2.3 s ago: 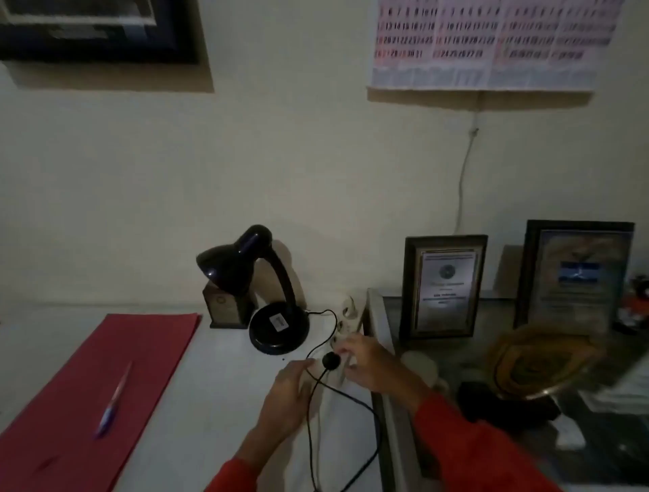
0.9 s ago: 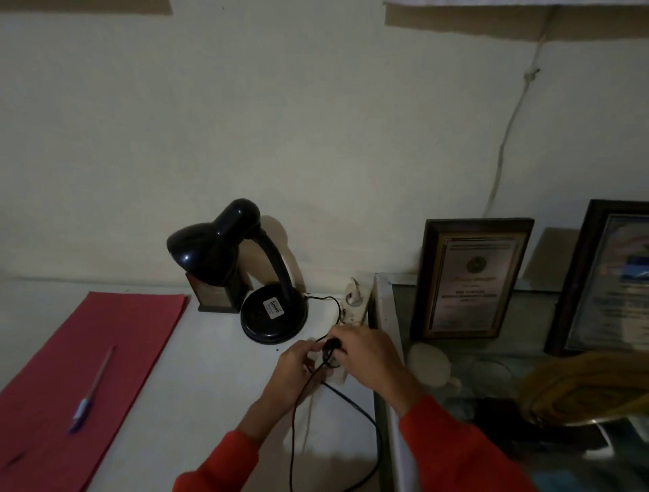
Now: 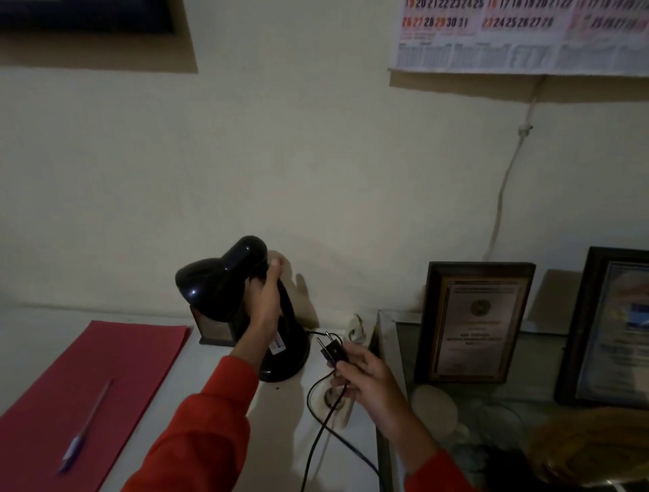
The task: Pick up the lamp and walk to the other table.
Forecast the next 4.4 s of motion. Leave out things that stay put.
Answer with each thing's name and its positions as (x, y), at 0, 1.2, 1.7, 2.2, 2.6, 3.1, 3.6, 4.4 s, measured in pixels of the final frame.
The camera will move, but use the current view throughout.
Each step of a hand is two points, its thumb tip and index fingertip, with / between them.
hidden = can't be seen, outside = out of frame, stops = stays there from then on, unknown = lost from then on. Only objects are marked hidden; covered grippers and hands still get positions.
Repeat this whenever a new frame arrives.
black desk lamp: (253, 299) (251, 328) (246, 340) (227, 370) (200, 391) outside hidden hidden
black two-pin plug with cord: (334, 352) (339, 348) (341, 346) (335, 341) (365, 336) hidden hidden hidden
left hand: (276, 259)/(280, 263) (258, 328)/(277, 330) (259, 336)/(270, 341) (220, 317)/(244, 334) (216, 323)/(230, 356) outside unknown
right hand: (336, 367)/(338, 348) (341, 364)/(337, 345) (345, 362)/(344, 342) (338, 357)/(334, 333) (373, 353)/(369, 327) unknown

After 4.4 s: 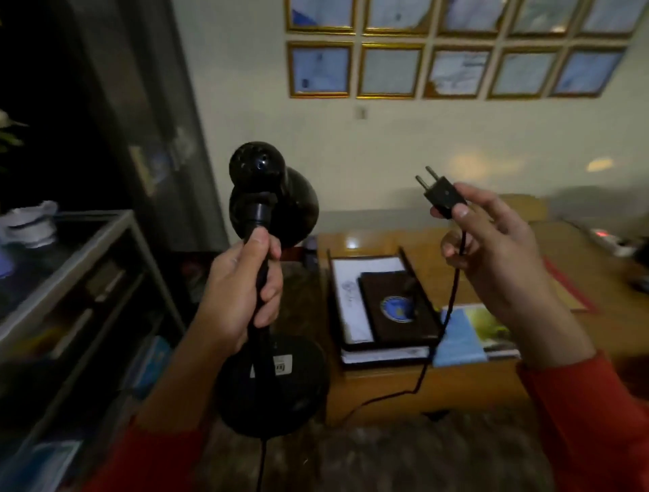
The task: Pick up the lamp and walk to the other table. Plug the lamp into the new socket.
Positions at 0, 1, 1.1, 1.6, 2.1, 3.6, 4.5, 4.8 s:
black desk lamp: (261, 289) (644, 255) outside outside outside (645, 263) (638, 262) (638, 262)
black two-pin plug with cord: (444, 196) outside outside outside outside outside outside (638, 226)
left hand: (261, 227)/(283, 256) outside outside outside outside outside (646, 256)/(636, 258) (626, 256)/(614, 250)
right hand: (453, 204)/(452, 184) outside outside outside outside outside outside outside

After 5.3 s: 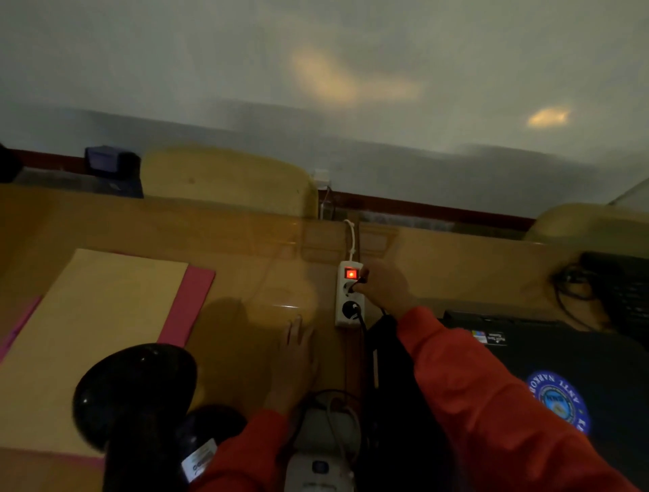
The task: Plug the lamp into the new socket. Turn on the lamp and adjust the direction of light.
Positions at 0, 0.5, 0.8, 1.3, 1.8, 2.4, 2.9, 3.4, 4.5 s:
black desk lamp: (152, 426) (152, 426) (152, 426) (152, 426) (152, 426) (152, 426) (182, 430) (160, 443) outside
left hand: (314, 351)/(311, 322) (315, 353)/(311, 325) (313, 353)/(310, 324) (313, 352)/(310, 324) (325, 393)/(325, 374) outside (194, 477)/(198, 424) outside/(180, 438) outside/(220, 476)
right hand: (351, 286)/(363, 280) (348, 286)/(359, 280) (351, 285)/(361, 276) (350, 288)/(360, 282) (354, 315)/(352, 296) outside unknown

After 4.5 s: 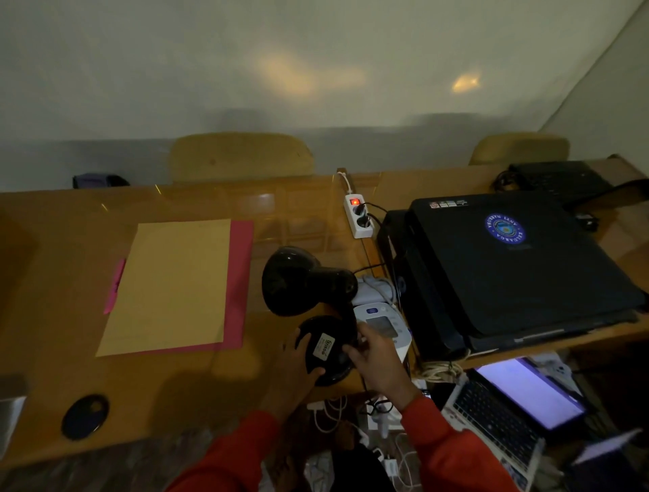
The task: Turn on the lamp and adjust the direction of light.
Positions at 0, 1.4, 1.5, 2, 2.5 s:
black desk lamp: (317, 304) (314, 310) (314, 311) (320, 316) (319, 320)
left hand: (324, 365)/(307, 331) (318, 374)/(307, 334) (318, 375)/(308, 336) (322, 409)/(308, 365) (320, 369)/(308, 336)
right hand: (345, 345)/(346, 328) (329, 306)/(340, 272) (330, 309)/(340, 275) (329, 307)/(337, 273) (330, 306)/(334, 270)

